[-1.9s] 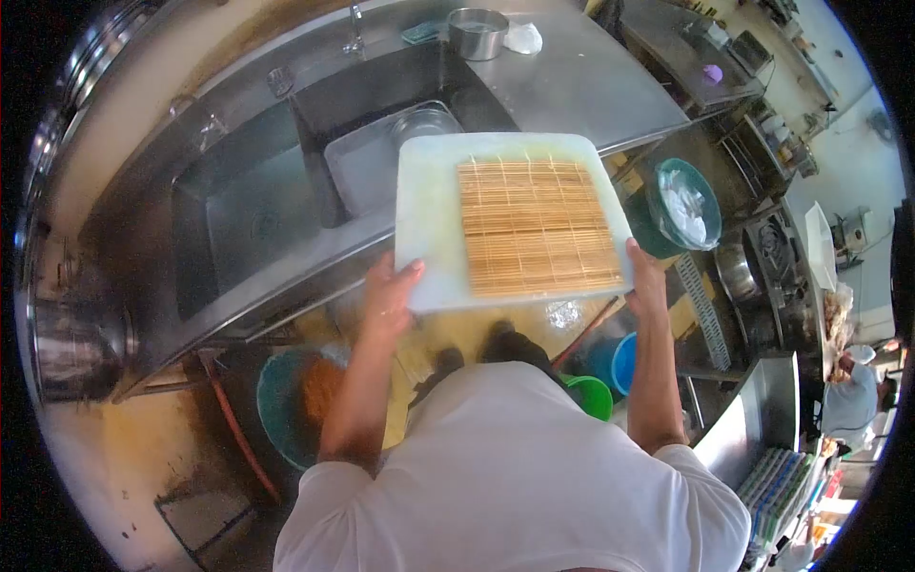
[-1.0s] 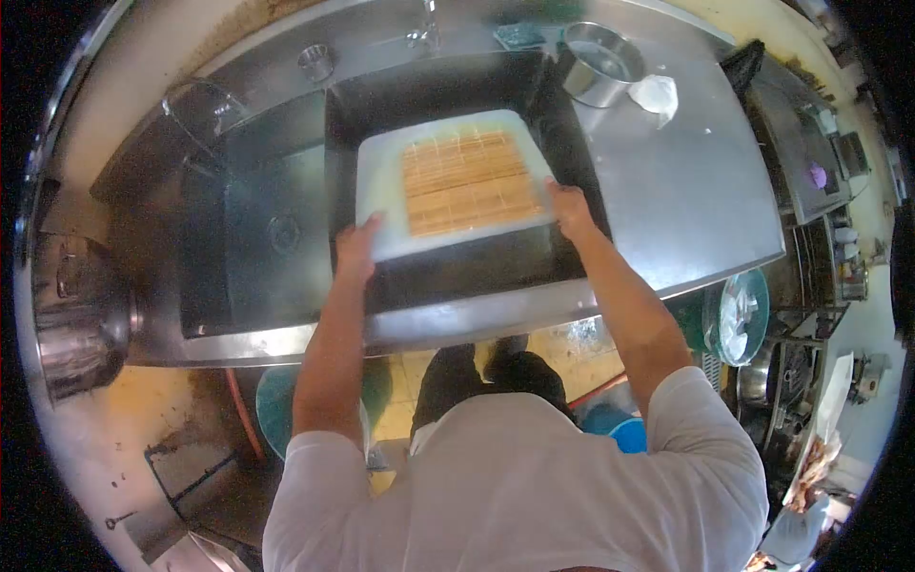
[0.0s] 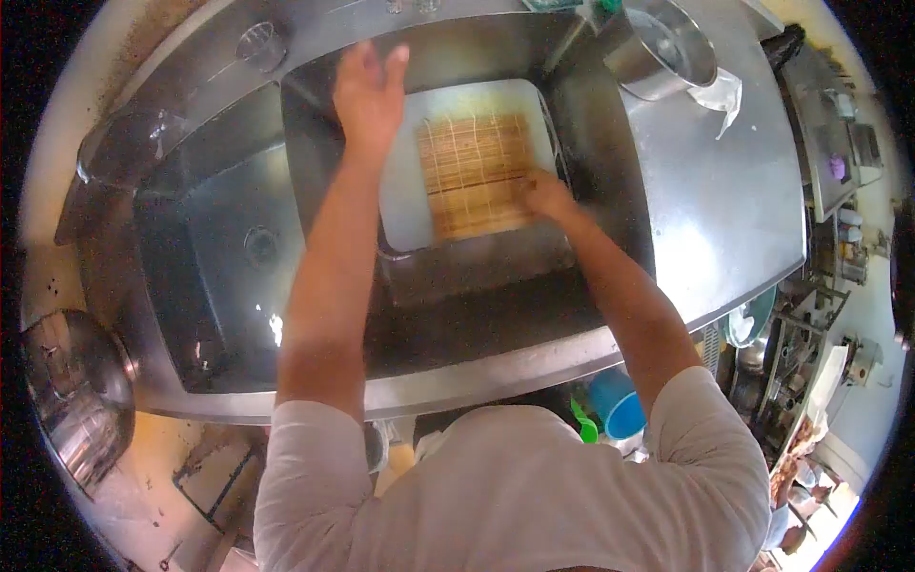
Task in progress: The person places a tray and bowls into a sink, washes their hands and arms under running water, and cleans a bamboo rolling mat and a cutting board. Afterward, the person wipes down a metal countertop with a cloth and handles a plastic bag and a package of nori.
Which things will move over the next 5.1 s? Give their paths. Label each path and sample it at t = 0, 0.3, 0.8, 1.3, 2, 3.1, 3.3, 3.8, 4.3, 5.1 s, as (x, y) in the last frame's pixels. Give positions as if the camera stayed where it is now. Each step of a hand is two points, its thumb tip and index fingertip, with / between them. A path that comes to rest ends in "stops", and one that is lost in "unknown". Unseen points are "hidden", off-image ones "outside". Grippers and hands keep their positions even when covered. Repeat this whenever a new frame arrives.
bamboo sushi rolling mat: (476, 174) (476, 174) (476, 174) (490, 185) (485, 123) (463, 138) (444, 134) (325, 41) (393, 5) (378, 14)
left hand: (407, 56)/(377, 53) (416, 0)/outside outside (484, 123)/(475, 110) (476, 125)/(476, 108) (464, 150)/(450, 129) (437, 149)/(418, 133) (298, 43)/(298, 18) outside (471, 86)/(474, 87)
right hand: (520, 189)/(533, 185) (526, 212)/(532, 206) (563, 240)/(565, 240) (584, 263)/(580, 259) (534, 154)/(518, 163) (441, 96)/(446, 103) (432, 86)/(428, 89) (424, 96)/(424, 111) (451, 91)/(452, 109) (395, 175)/(385, 173)

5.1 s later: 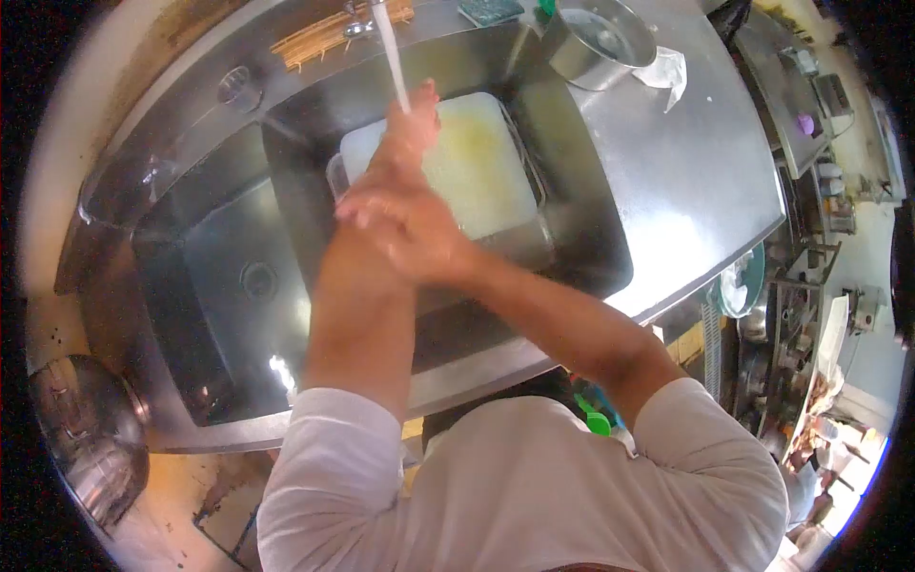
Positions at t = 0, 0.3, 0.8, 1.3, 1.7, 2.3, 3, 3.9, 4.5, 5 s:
left hand: (426, 100)/(430, 100) (462, 139)/(459, 135) (440, 138)/(433, 127) (419, 87)/(422, 98) (498, 205)/(489, 171) (475, 136)/(449, 158) (357, 48)/(343, 28) (465, 160)/(464, 124) (694, 399)/(702, 385) (608, 417)/(617, 405)
right hand: (361, 217)/(353, 214) (327, 212)/(341, 209) (374, 128)/(376, 131) (423, 106)/(409, 114) (407, 130)/(406, 128) (383, 180)/(371, 173) (403, 149)/(416, 146) (662, 329)/(661, 321) (647, 497)/(645, 493) (541, 546)/(538, 544)

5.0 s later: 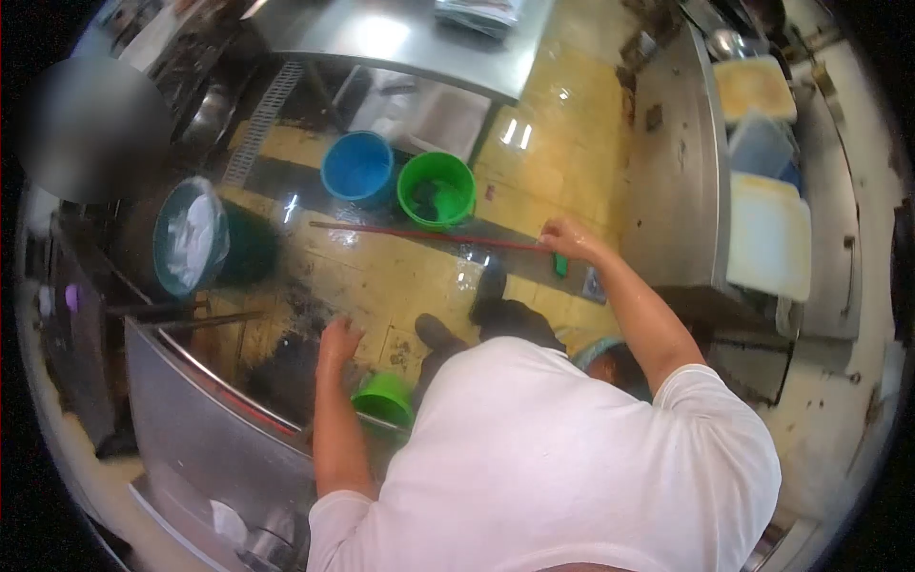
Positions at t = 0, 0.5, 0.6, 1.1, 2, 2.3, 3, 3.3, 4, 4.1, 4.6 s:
left hand: (361, 330)/(347, 320) (454, 212)/(440, 199) (468, 192)/(453, 179) (557, 105)/(546, 93) outside outside outside outside outside outside outside
right hand: (542, 240)/(544, 235) (613, 277)/(615, 282) (616, 283)/(617, 288) (645, 235)/(644, 241) (669, 135)/(669, 138) (669, 100)/(669, 102) (654, 43)/(655, 46) (650, 31)/(652, 34) (643, 12)/(646, 13) (644, 13)/(647, 13) outside

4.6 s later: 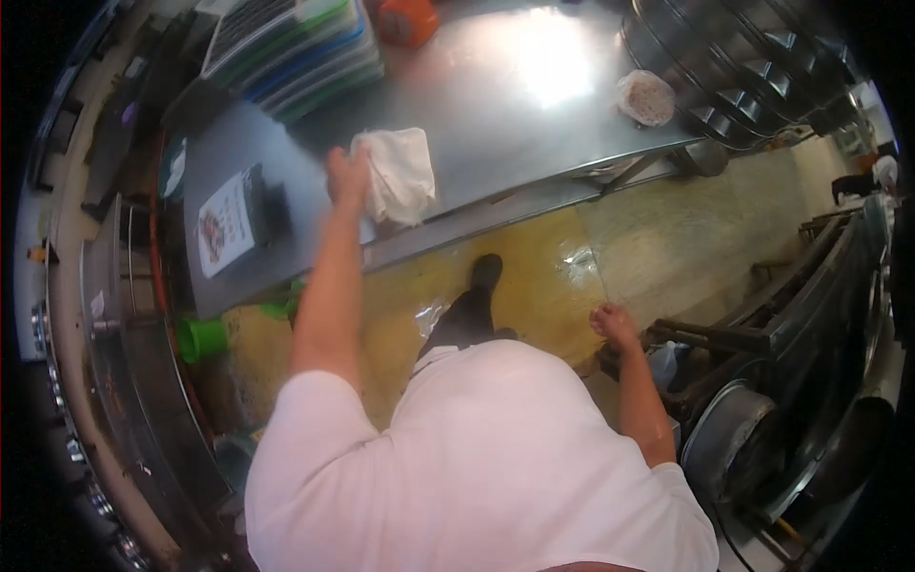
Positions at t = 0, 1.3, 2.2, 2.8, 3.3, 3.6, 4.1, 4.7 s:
white wiping cloth: (396, 174) (494, 43) (366, 192) (391, 147) (425, 67) (438, 25) (537, 33) (428, 49)
orange kitchen scale: (406, 17) (406, 17) (406, 17) (404, 4) (511, 13) (554, 39) (577, 69) (573, 60)
clear plastic bag: hidden outside outside outside (521, 3) (560, 30) (579, 61) (580, 53)
left hand: (372, 144)/(354, 150) (516, 30)/(515, 19) (377, 164)/(353, 155) (396, 120)/(378, 101) (415, 40)/(397, 34) (452, 10)/outside (539, 13)/outside (446, 35)/(451, 24)
right hand: (594, 312)/(594, 317) (613, 241)/(611, 250) (551, 114)/(554, 107) (400, 23)/outside (515, 44)/(518, 23) (553, 76)/(557, 55) (574, 107)/(582, 88) (571, 95)/(576, 76)

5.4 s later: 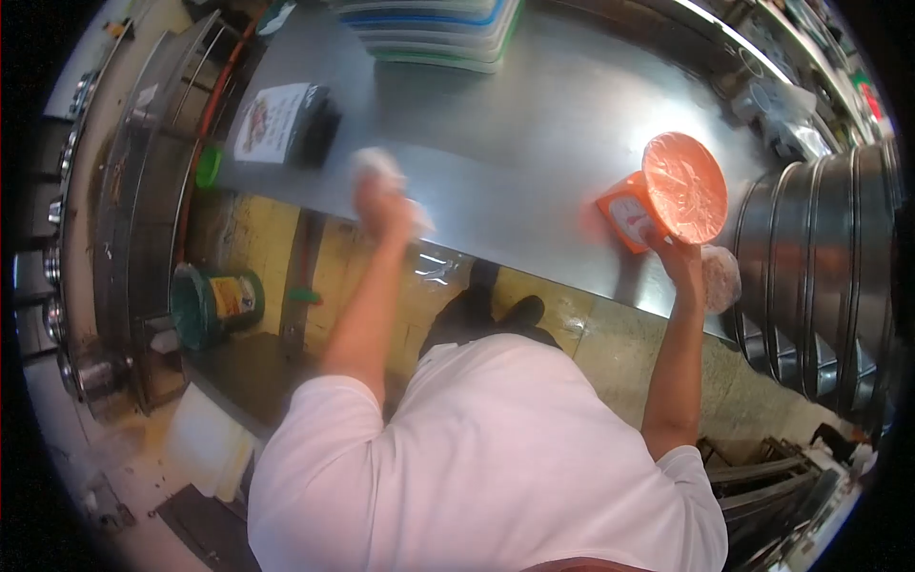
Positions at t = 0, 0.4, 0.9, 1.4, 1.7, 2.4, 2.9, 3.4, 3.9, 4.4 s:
white wiping cloth: (389, 192) (335, 196) (439, 137) stops
orange kitchen scale: (665, 196) (668, 194) (671, 197) (641, 212) (634, 205) (624, 184) stops
clear plastic bag: (683, 187) (693, 195) (706, 206) (692, 242) (692, 238) (676, 226) (666, 227) (652, 204) (658, 203) (636, 183)
left hand: (397, 189)/(380, 172) (345, 201)/(334, 186) (527, 155)/(521, 124) (601, 206)/(600, 184) (596, 223)/(597, 208) (608, 220)/(608, 217) (580, 193)/(579, 191) (590, 125)/(592, 123) (600, 133)/(600, 126) (578, 109)/(580, 100)
right hand: (646, 234)/(661, 207) (644, 231)/(657, 202) (637, 227)/(660, 199) (661, 243)/(667, 213) (659, 247)/(655, 219) (648, 230)/(649, 225) (689, 231)/(685, 220) (689, 185)/(687, 183) (668, 127)/(663, 125) (709, 194)/(716, 182)

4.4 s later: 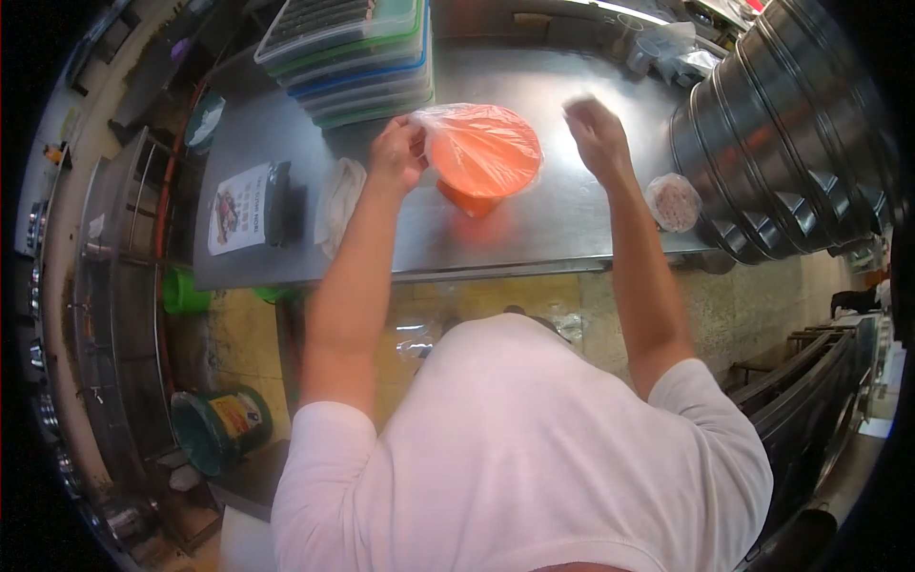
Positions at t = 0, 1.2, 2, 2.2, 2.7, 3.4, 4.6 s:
orange kitchen scale: (482, 159) (528, 127) (530, 43) (530, 47) (530, 47) (530, 47) hidden
clear plastic bag: (475, 147) (385, 144) (358, 249) (318, 293) (263, 368) (195, 370) (122, 305)
left hand: (422, 123)/(423, 116) (288, 169)/(284, 160) (291, 293)/(285, 285) (274, 343)/(268, 339) (264, 396)/(265, 391) (193, 375)/(191, 371) (122, 309)/(121, 303)
right hand: (559, 128)/(562, 115) (498, 160)/(551, 139) (542, 72)/(555, 61) (492, 95)/(490, 90) (278, 377)/(256, 360) (201, 362)/(193, 361) (121, 299)/(122, 297)

